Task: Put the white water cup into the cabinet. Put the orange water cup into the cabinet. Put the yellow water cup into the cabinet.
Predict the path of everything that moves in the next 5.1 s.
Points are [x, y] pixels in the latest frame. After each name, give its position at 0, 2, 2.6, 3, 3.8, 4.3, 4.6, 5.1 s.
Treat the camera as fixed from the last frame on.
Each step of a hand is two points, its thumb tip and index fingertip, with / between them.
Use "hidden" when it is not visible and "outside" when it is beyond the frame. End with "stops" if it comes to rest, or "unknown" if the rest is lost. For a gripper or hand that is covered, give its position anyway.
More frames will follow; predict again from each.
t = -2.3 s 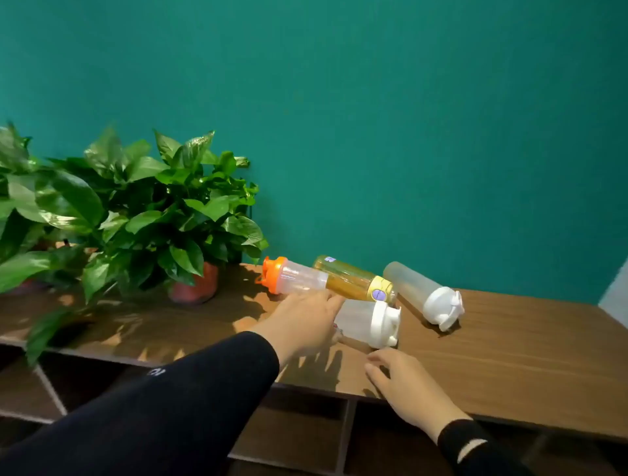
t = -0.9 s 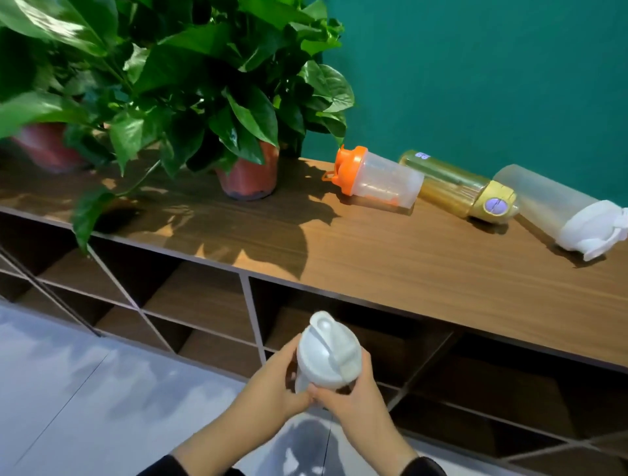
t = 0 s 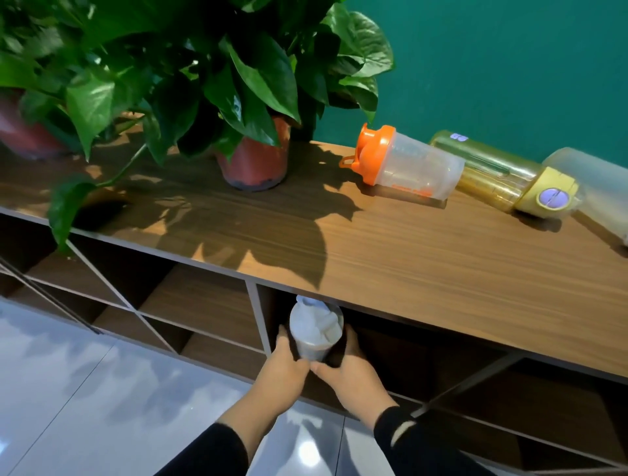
orange-lidded shaker cup: [405, 165] hidden hidden [398, 356] stops
yellow bottle with purple button: [503, 177] [503, 177] [503, 177] [503, 177] [503, 177] [500, 175] [587, 206] outside

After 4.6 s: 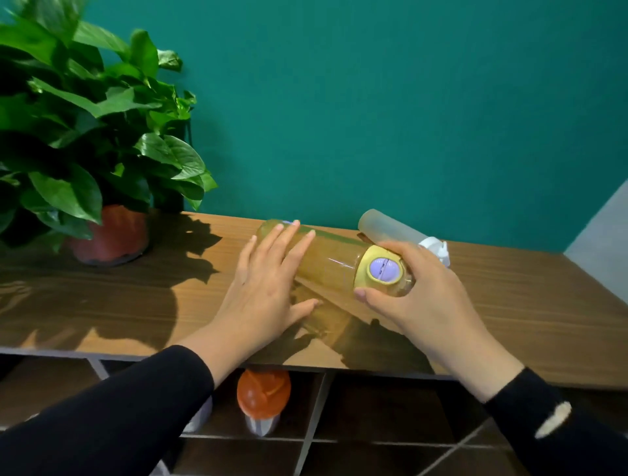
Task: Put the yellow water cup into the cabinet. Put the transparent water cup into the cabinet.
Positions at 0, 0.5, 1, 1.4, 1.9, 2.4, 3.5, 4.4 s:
yellow bottle with purple button: [332, 261] outside [376, 404] [366, 398] stops
tall transparent shaker cup with white lid: [403, 238] [403, 238] [403, 238] [403, 238] [403, 238] [403, 238] [534, 451] [443, 405]
left hand: [318, 303]/[307, 232] outside/[408, 416] [392, 434]/[377, 399] [376, 427]/[346, 379] [383, 411]/[406, 398] [382, 303]/[366, 285] outside/[493, 408] [442, 422]/[425, 384]
right hand: [357, 293]/[374, 248] outside/[459, 439] [360, 413]/[382, 397] [351, 396]/[378, 387] [448, 413]/[435, 438] [428, 259]/[466, 254] outside/[552, 429] [433, 415]/[460, 389]

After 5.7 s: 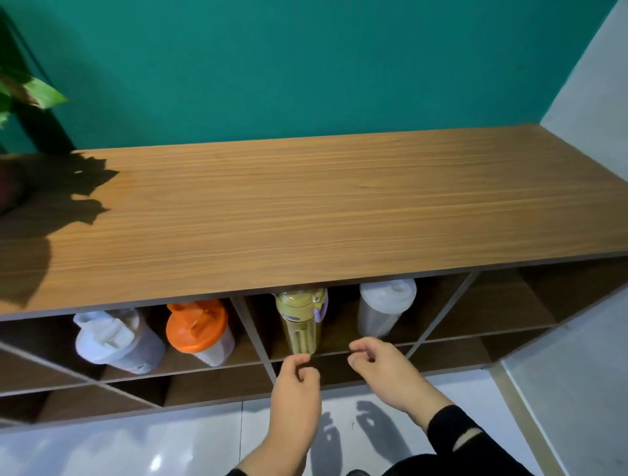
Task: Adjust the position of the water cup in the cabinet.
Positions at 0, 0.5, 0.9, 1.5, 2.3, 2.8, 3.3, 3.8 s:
left hand: [311, 369]/[311, 355] [303, 344]/[289, 316] [299, 335]/[288, 300] [301, 339]/[289, 314] [185, 383]/[193, 377] [187, 367]/[181, 338] [186, 352]/[185, 327] [109, 380]/[93, 365]
right hand: [350, 353]/[348, 345] [317, 335]/[324, 311] [320, 331]/[326, 303] [323, 331]/[322, 323] [221, 397]/[227, 363] [207, 361]/[225, 320] [213, 363]/[233, 324] [136, 382]/[158, 331]

